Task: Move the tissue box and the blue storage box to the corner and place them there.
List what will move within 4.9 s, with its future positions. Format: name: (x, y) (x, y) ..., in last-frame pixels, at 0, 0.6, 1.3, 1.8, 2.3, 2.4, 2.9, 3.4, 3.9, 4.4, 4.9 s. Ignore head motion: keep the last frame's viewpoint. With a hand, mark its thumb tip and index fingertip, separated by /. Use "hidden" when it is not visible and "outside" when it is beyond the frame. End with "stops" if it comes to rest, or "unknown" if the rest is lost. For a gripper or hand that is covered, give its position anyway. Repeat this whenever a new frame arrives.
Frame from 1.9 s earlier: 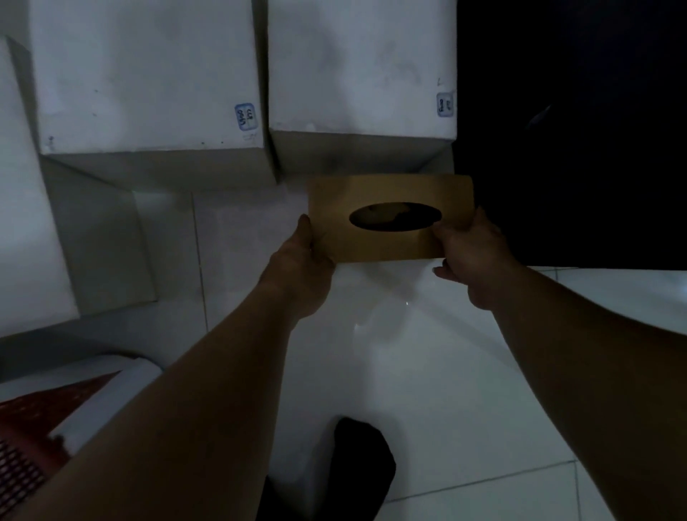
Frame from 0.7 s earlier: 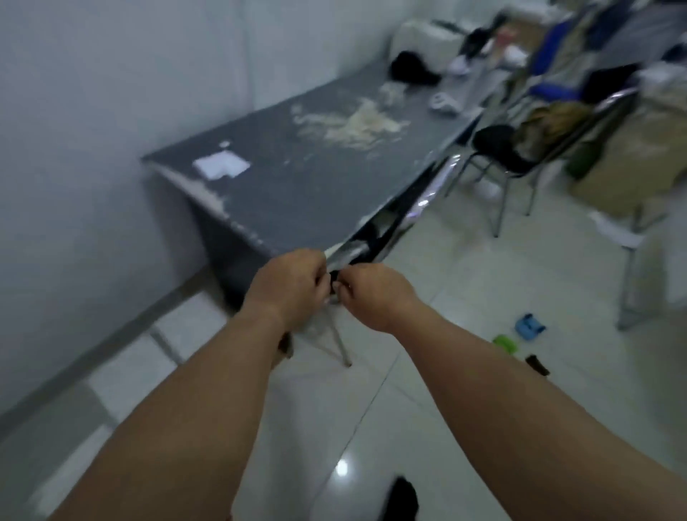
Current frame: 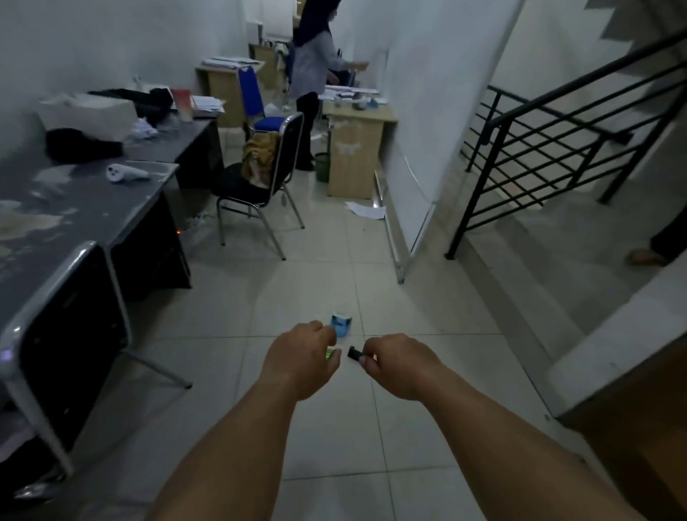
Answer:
blue box with cream handle: (340, 324) (340, 324) (340, 324) (343, 323) (345, 315) (348, 303) (364, 210) (359, 161) (302, 169) (176, 316) (117, 493)
left hand: (342, 344)/(334, 335) (333, 258)/(329, 257) (341, 262)/(340, 253) (341, 306)/(338, 304) (342, 299)/(340, 299) (345, 287)/(342, 287) (363, 193)/(359, 194) (354, 143)/(348, 145) (289, 156)/(283, 157) (138, 318)/(109, 330) outside
right hand: (361, 353)/(367, 354) (362, 260)/(365, 268) (360, 257)/(363, 262) (352, 307)/(356, 312) (349, 305)/(350, 308) (352, 291)/(354, 296) (370, 195)/(373, 202) (361, 145)/(370, 149) (302, 156)/(303, 158) (158, 292)/(161, 289) (60, 474)/(43, 458)

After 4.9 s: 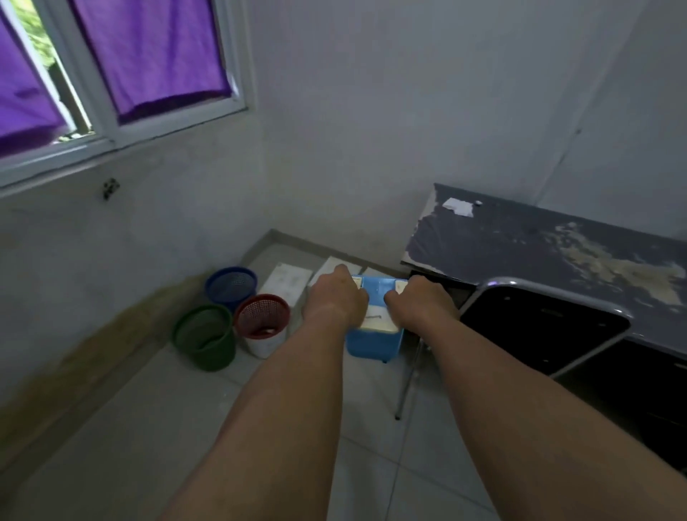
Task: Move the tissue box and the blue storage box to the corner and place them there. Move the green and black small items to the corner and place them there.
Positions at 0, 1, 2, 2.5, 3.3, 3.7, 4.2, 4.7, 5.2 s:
blue box with cream handle: (376, 317) (296, 242) (318, 281) (328, 313) (328, 321) stops
left hand: (361, 287)/(346, 278) (289, 221)/(283, 221) (312, 279)/(313, 276) (322, 313)/(323, 311) (326, 285)/(330, 286) (337, 182)/(343, 181) (367, 138)/(375, 140) (436, 244)/(436, 246) (515, 467)/(506, 451)
right hand: (392, 289)/(406, 287) (303, 225)/(315, 230) (317, 275)/(324, 284) (332, 312)/(334, 317) (329, 286)/(329, 289) (339, 182)/(342, 186) (373, 146)/(377, 148) (440, 245)/(447, 254) outside

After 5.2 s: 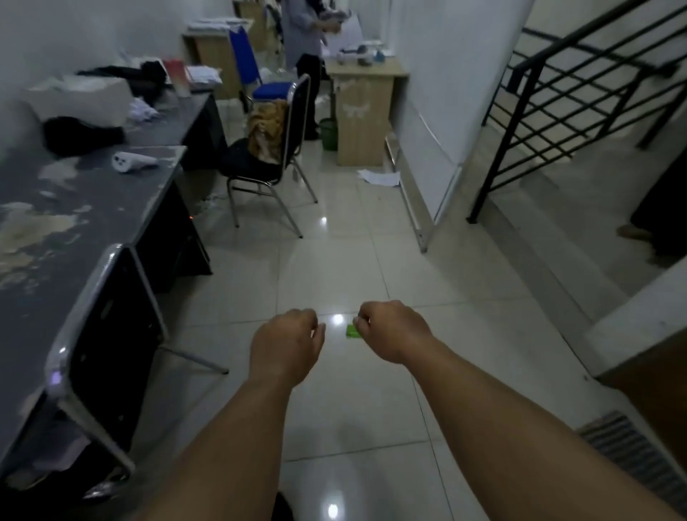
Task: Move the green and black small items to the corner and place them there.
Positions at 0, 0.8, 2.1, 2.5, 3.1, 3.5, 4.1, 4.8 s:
small green hole punch: (353, 331) (353, 331) (365, 321) (360, 279) (339, 199) (295, 253) outside outside
small black hole punch: (388, 329) (388, 329) (382, 327) (376, 281) (356, 193) (313, 243) outside outside
left hand: (321, 329)/(310, 337) (358, 268)/(354, 266) (362, 320)/(362, 319) (358, 276)/(357, 276) (332, 191)/(336, 191) (291, 246)/(297, 246) outside outside
right hand: (356, 315)/(362, 322) (393, 269)/(399, 274) (387, 329)/(388, 326) (378, 278)/(382, 278) (357, 182)/(361, 186) (311, 231)/(316, 231) outside outside

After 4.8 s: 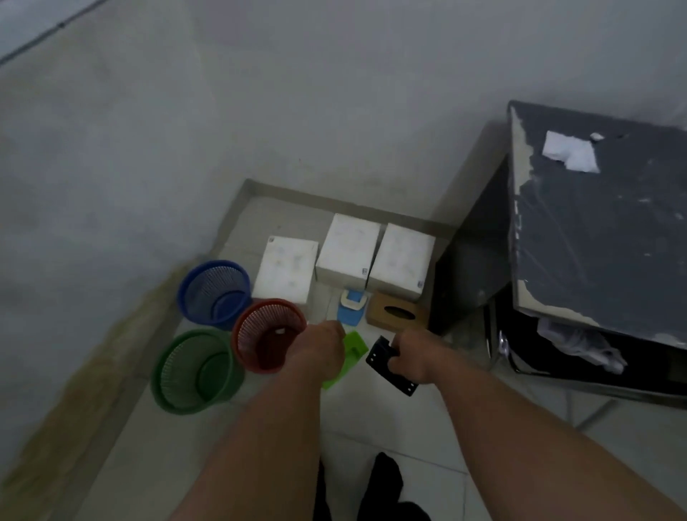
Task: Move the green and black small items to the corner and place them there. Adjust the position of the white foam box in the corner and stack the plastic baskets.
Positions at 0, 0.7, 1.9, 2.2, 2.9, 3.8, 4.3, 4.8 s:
small green hole punch: (348, 357) (361, 332) (377, 352) (370, 351) stops
small black hole punch: (391, 366) (375, 335) (389, 358) stops
white foam box: (403, 260) (403, 260) (403, 260) (403, 260) (403, 261) (414, 250) (421, 244) (420, 243)
left hand: (338, 339)/(340, 333) (358, 319)/(355, 318) (372, 336)/(377, 331) (383, 312)/(382, 313) (372, 284)/(380, 273) (392, 265)/(391, 266) (399, 258)/(397, 260) (363, 263)/(367, 240)
right hand: (389, 361)/(399, 361) (379, 333)/(381, 330) (387, 349)/(392, 353) (384, 318)/(385, 320) (388, 292)/(394, 282) (407, 289)/(410, 270) (416, 284)/(418, 265) (372, 262)/(380, 249)

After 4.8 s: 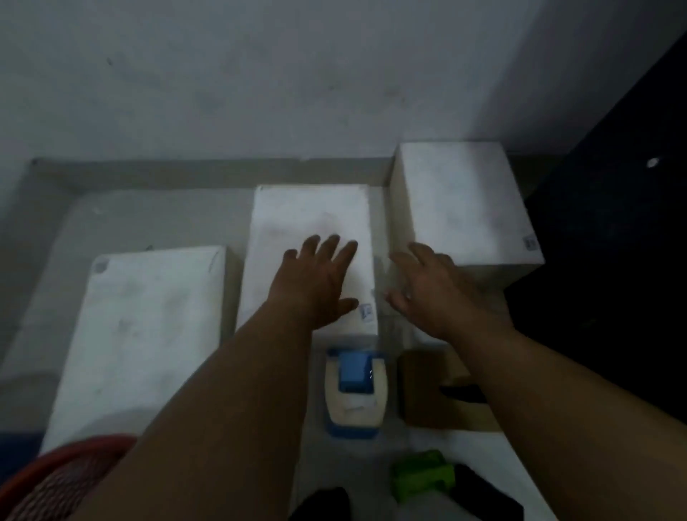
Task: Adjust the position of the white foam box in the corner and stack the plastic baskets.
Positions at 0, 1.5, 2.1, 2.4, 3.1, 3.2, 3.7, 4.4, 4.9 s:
white foam box: (309, 242) (351, 206) (349, 213) stops
white foam box: (142, 338) (142, 338) (175, 332) (175, 324) (125, 229) (132, 193) (407, 168) (506, 208) (512, 161)
left hand: (357, 298)/(352, 234) (321, 259)/(330, 223) (170, 346)/(139, 300) (150, 374)/(104, 332) (82, 269)/(50, 245) (96, 236)/(64, 212) (421, 211)/(373, 167) (475, 279)/(464, 215) (506, 225)/(480, 186)
right hand: (383, 290)/(392, 249) (389, 277)/(371, 232) (189, 360)/(195, 311) (158, 425)/(161, 353) (146, 254)/(134, 226) (165, 213)/(151, 192) (474, 206)/(461, 185) (481, 259)/(495, 224) (512, 214)/(515, 181)

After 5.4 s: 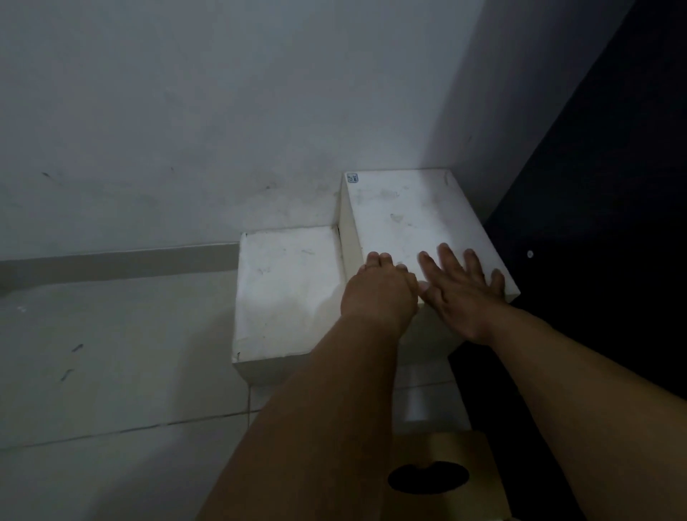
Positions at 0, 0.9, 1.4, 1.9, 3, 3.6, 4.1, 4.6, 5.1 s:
white foam box: (423, 236) hidden hidden (364, 255) (364, 255) (364, 255) (364, 255) hidden hidden
red plastic basket: outside outside outside outside (178, 266) (172, 271) (187, 272) stops
left hand: (410, 297)/(400, 258) outside outside outside (171, 320)/(173, 313) (160, 322)/(166, 291) outside outside outside
right hand: (421, 283)/(422, 251) outside outside outside (210, 270)/(213, 259) (179, 284)/(192, 264) outside outside outside

